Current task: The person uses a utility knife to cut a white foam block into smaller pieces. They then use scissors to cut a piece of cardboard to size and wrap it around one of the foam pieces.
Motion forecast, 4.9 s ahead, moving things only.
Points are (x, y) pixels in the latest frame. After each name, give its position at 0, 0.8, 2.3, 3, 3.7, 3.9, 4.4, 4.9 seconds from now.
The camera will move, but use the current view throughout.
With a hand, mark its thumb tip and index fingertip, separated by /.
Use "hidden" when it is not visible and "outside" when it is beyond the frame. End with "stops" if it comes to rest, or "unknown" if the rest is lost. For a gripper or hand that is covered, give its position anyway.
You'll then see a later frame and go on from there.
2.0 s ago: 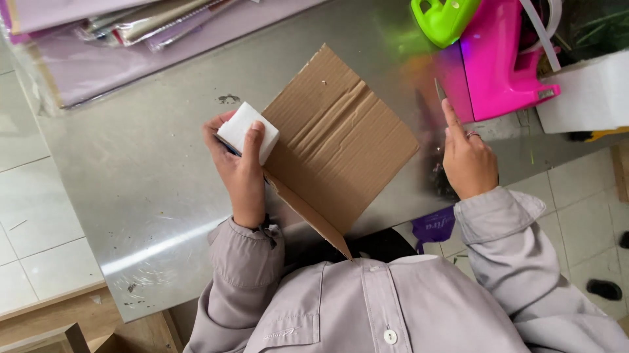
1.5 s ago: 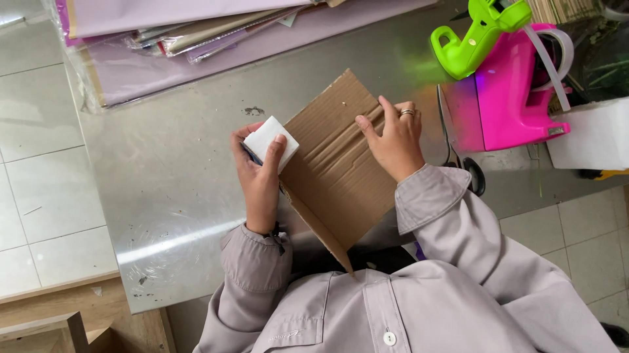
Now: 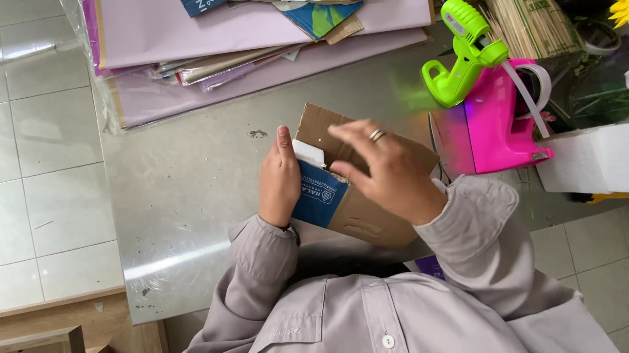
brown cardboard piece with blue print: (359, 191) (382, 234) (349, 199) (366, 200) (373, 191) (369, 187) (368, 193) (369, 194)
small white foam block: (309, 154) (359, 205) hidden hidden (345, 136) (344, 136) (342, 130) (346, 138)
black-handled scissors: (438, 162) (438, 162) (438, 162) (438, 162) (442, 186) (426, 174) (372, 169) (387, 178)
left hand: (286, 126)/(300, 151) (365, 298)/(308, 157) (314, 151)/(291, 148) (327, 136)/(318, 129) (334, 135)/(323, 130) stops
right hand: (332, 165)/(330, 128) (392, 197)/(389, 166) (330, 139)/(355, 102) (373, 138)/(372, 128) (431, 206)/(445, 205) (417, 195)/(403, 176) (365, 163)/(348, 150) (376, 174)/(362, 171)

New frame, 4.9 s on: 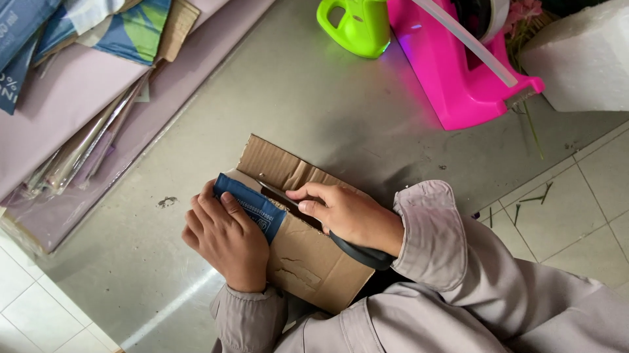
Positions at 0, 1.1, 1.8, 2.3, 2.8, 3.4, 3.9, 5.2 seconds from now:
brown cardboard piece with blue print: (300, 235) (306, 232) (303, 237) (300, 239) (304, 233) (302, 233) (303, 233) (310, 226)
black-handled scissors: (310, 214) (366, 250) (362, 238) (343, 249) (354, 242) (377, 260) (409, 281) (379, 147)
right hand: (302, 204)/(291, 199) (368, 251)/(350, 238) (358, 240)/(339, 224) (314, 214)/(301, 207) (348, 240)/(333, 226) (378, 261)/(362, 247) (408, 280)/(389, 268) (280, 146)/(286, 132)

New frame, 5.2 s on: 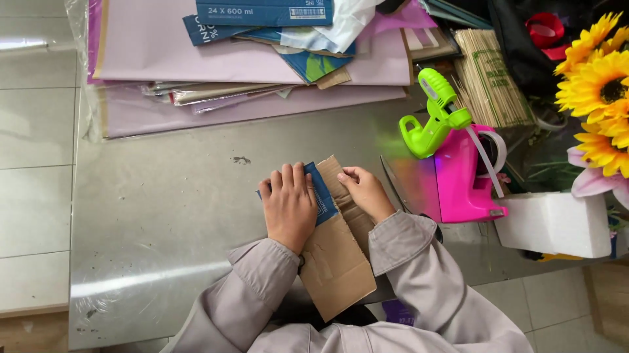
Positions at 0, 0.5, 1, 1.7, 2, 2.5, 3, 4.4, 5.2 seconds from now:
brown cardboard piece with blue print: (332, 240) (330, 246) (324, 245) (311, 254) (313, 249) (313, 249) (335, 279) (393, 263) (357, 216)
small white foam block: hidden hidden hidden hidden hidden hidden (302, 207) (397, 222) (280, 201)
left hand: (308, 177)/(303, 168) (307, 177)/(306, 157) (314, 172)/(315, 160) (262, 228)/(256, 208) (265, 224)/(261, 204) (269, 218)/(249, 188) (308, 251)/(289, 210) (427, 273)/(377, 242) (274, 239)/(274, 154)
right hand: (336, 175)/(339, 171) (320, 184)/(322, 172) (334, 222)/(344, 207) (324, 267)/(323, 231) (331, 261)/(330, 236) (335, 260)/(331, 237) (360, 292)/(346, 233) (405, 282)/(415, 189) (440, 142)/(432, 137)

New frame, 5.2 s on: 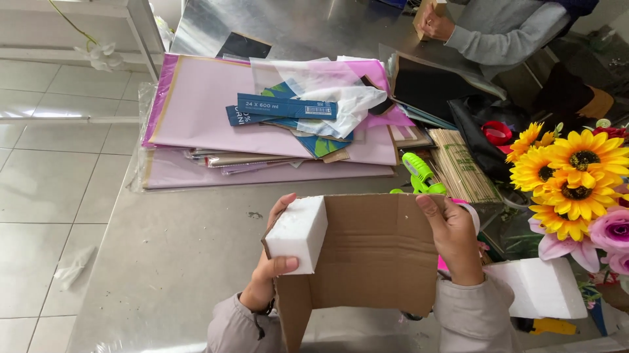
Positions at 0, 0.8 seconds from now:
brown cardboard piece with blue print: (359, 255) (315, 227)
small white foam block: (298, 233) (259, 206)
left hand: (293, 261)/(294, 199) (261, 210)/(247, 184)
right hand: (422, 199)/(416, 197) (410, 226)/(420, 220)

